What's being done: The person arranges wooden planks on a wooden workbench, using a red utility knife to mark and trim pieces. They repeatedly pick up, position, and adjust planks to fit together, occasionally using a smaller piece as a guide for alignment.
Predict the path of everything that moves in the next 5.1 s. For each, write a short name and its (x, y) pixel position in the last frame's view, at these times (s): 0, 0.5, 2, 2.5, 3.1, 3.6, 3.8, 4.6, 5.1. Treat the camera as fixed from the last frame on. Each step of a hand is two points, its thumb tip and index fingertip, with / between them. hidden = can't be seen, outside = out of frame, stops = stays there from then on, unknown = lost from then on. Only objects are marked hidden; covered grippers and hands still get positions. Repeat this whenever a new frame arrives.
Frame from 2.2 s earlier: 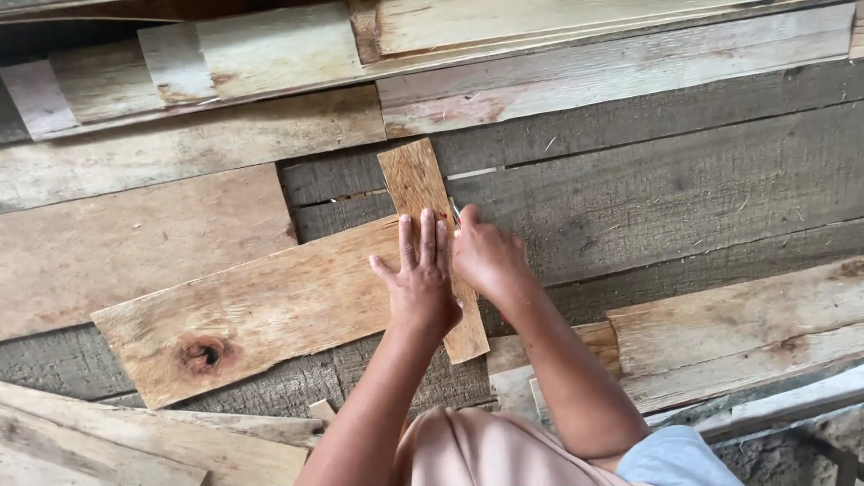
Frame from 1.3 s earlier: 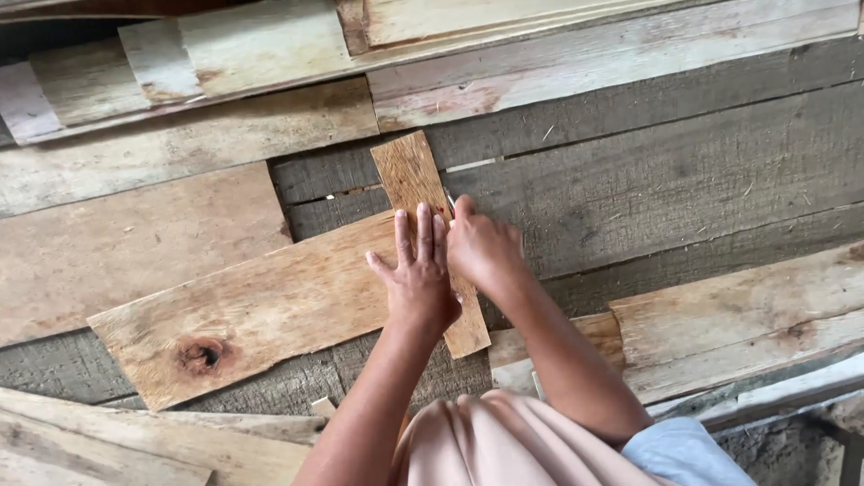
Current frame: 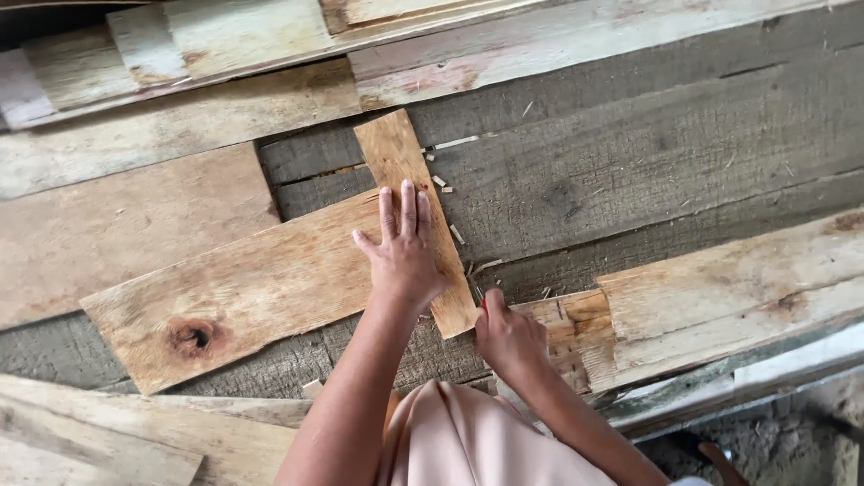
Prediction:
wide orange plank with dark knot: (259, 286) (265, 293) (268, 289) (97, 277) (482, 162) (454, 152) (456, 153) (439, 157) (455, 154)
short narrow wooden guide strip: (417, 224) (422, 229) (546, 191) (471, 330) (403, 316) stops
red utility knife: (483, 308) (421, 354) stops
left hand: (436, 280)/(424, 199) (420, 261)/(415, 207) (371, 220)/(389, 197) outside (318, 263)/(268, 257) (294, 220)/(284, 197) (302, 217)/(285, 197) (301, 219)/(276, 198) (299, 215)/(276, 196)
right hand: (478, 322)/(486, 313) (449, 204)/(440, 176) (552, 268)/(556, 254) (424, 383)/(425, 385) (515, 189)/(532, 194) (502, 184)/(518, 175) (456, 239)/(469, 249) (567, 167)/(596, 151) (448, 195)/(461, 175)

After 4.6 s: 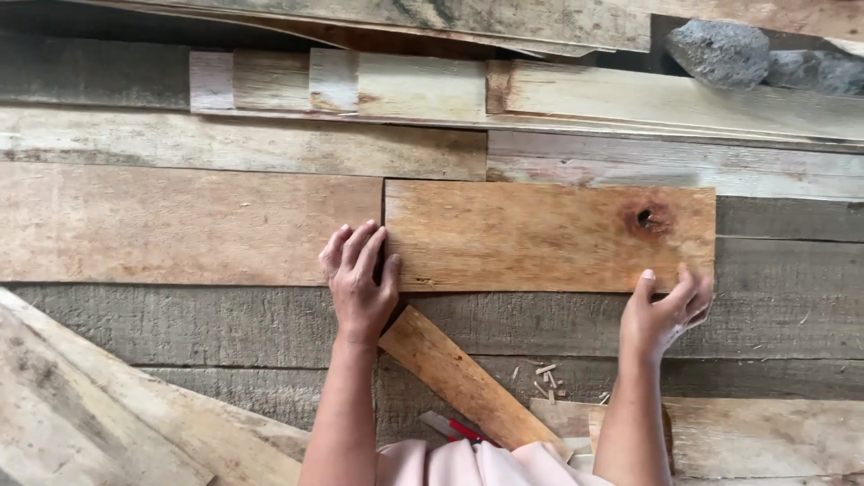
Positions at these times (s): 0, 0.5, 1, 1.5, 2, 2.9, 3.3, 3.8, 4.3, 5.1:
left hand: (397, 255)/(385, 231) (398, 251)/(385, 228) (395, 251)/(384, 233) (397, 252)/(387, 238) (394, 252)/(386, 239) (390, 254)/(384, 241) (390, 252)/(385, 239) (370, 256)/(383, 241) (388, 260)/(385, 240) (373, 256)/(392, 240)
right hand: (649, 277)/(682, 269) (539, 271)/(557, 257) (575, 239)/(611, 223) (626, 254)/(637, 237) (605, 241)/(639, 222) (605, 240)/(632, 234) (605, 240)/(631, 234) (607, 240)/(632, 234) (610, 235)/(640, 233) (597, 237)/(620, 227)

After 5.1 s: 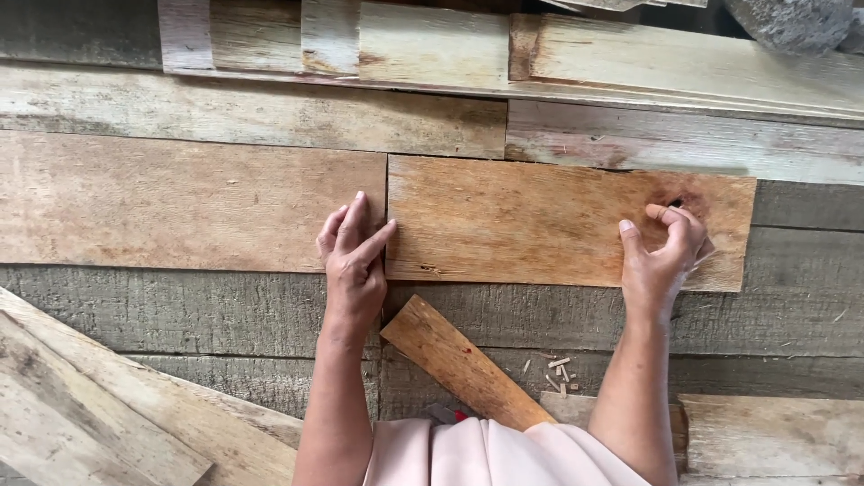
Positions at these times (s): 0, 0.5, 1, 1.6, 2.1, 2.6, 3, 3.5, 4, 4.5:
left hand: (374, 242)/(396, 225) (364, 265)/(396, 227) (413, 263)/(399, 227) (473, 244)/(476, 206) (511, 241)/(497, 191) (511, 240)/(495, 191) (511, 241)/(495, 190) (511, 238)/(493, 189) (516, 235)/(494, 186) (472, 283)/(469, 240)
right hand: (622, 225)/(650, 215) (625, 224)/(654, 213) (623, 227)/(647, 214) (625, 217)/(668, 194) (624, 210)/(669, 180) (625, 209)/(669, 178) (623, 212)/(668, 180) (626, 205)/(671, 176) (609, 211)/(665, 182) (493, 367)/(498, 339)

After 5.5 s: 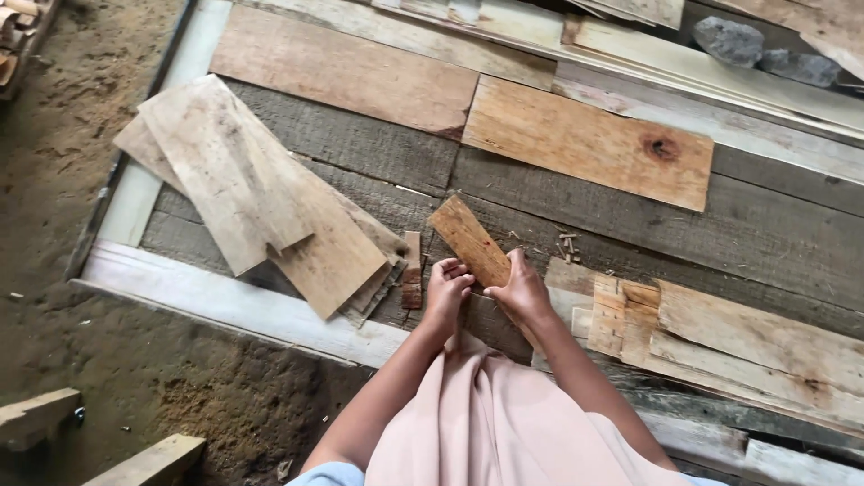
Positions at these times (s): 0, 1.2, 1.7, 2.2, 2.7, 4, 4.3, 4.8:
short narrow wooden guide strip: (489, 263) (356, 222) (329, 186) (314, 280) (329, 292) (352, 298) stops
bunch of short pale planks: (257, 196) (262, 204) (260, 225) (300, 267) (288, 259) stops
long speckled plank: (609, 317) (609, 317) (609, 317) (609, 317) (609, 317) (628, 321) (837, 419) (858, 428)
left hand: (472, 276)/(457, 260) (240, 213)/(234, 227) (260, 252)/(258, 255) (303, 310)/(313, 344) (438, 308)/(444, 308) (597, 318)/(594, 301) (604, 338)/(597, 311) (591, 325)/(590, 328)
right hand: (486, 293)/(507, 259) (346, 244)/(368, 207) (339, 224)/(347, 184) (319, 302)/(321, 264) (457, 292)/(461, 275) (640, 369)/(648, 335) (665, 342)/(666, 335) (661, 367)/(645, 350)

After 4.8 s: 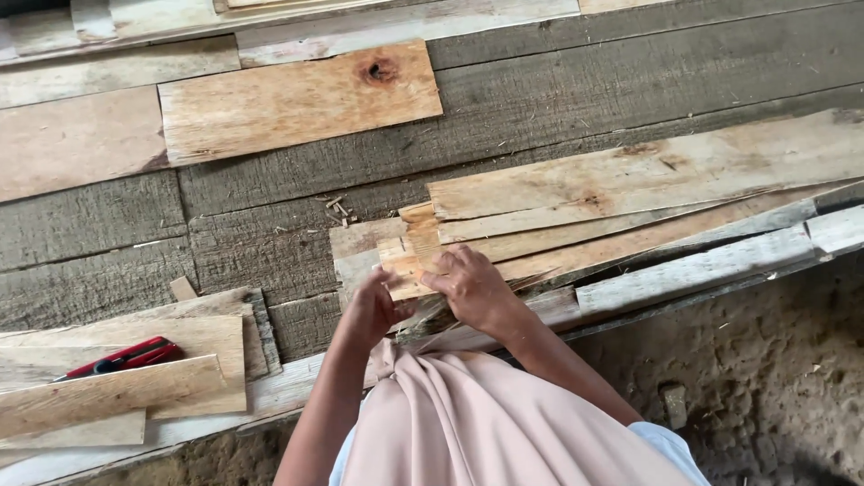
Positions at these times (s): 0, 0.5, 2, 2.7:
long speckled plank: (614, 247) (602, 261) (339, 270) (441, 214)
left hand: (391, 275)/(399, 276) (373, 283)/(397, 289) (294, 318)/(313, 302) (222, 291)/(233, 283)
right hand: (446, 285)/(425, 278) (409, 352)/(400, 320) (372, 455)/(367, 449) (465, 244)/(461, 239)

